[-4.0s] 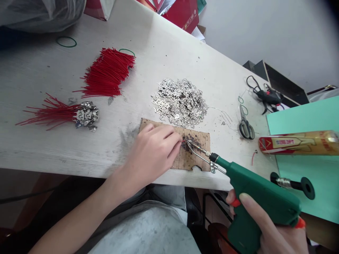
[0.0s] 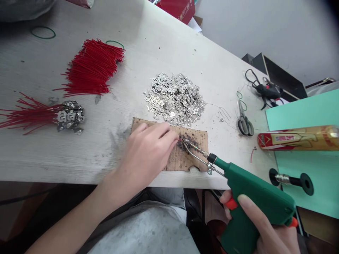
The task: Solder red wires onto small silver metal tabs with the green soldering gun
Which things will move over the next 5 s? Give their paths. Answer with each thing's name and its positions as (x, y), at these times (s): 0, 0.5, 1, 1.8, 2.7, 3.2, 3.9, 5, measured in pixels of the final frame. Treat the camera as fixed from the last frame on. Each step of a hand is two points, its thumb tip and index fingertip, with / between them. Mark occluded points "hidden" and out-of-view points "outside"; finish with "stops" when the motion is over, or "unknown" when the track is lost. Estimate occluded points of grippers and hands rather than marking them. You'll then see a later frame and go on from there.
green soldering gun: (253, 199) (275, 196) (300, 193) (252, 81) (234, 91) (238, 90) (241, 89) (239, 90)

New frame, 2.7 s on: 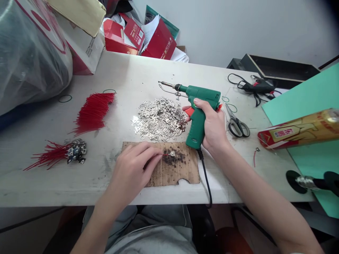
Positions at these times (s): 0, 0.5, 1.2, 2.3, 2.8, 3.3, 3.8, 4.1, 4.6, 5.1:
green soldering gun: (199, 104) (202, 102) (206, 100) (206, 101) (206, 101) (205, 101) (205, 102) (205, 102) (205, 102) (205, 105)
red wire with silver metal tab: (167, 154) (168, 154) (168, 154) (167, 154) (166, 154) (165, 154) (160, 152) (159, 150) (158, 151) (133, 161)
left hand: (159, 156)/(161, 157) (159, 155)/(161, 157) (159, 156)/(161, 156) (156, 158)/(160, 159) (156, 157)/(161, 159) (155, 158)/(160, 160) (150, 157)/(152, 156) (149, 156)/(150, 155) (146, 158)/(148, 157) (120, 169)/(119, 169)
right hand: (197, 98)/(193, 103) (200, 96)/(197, 101) (205, 93)/(201, 99) (203, 94)/(201, 99) (203, 95)/(201, 98) (202, 95)/(200, 99) (202, 95)/(201, 99) (202, 95)/(201, 99) (202, 95)/(200, 99) (198, 98)/(198, 100)

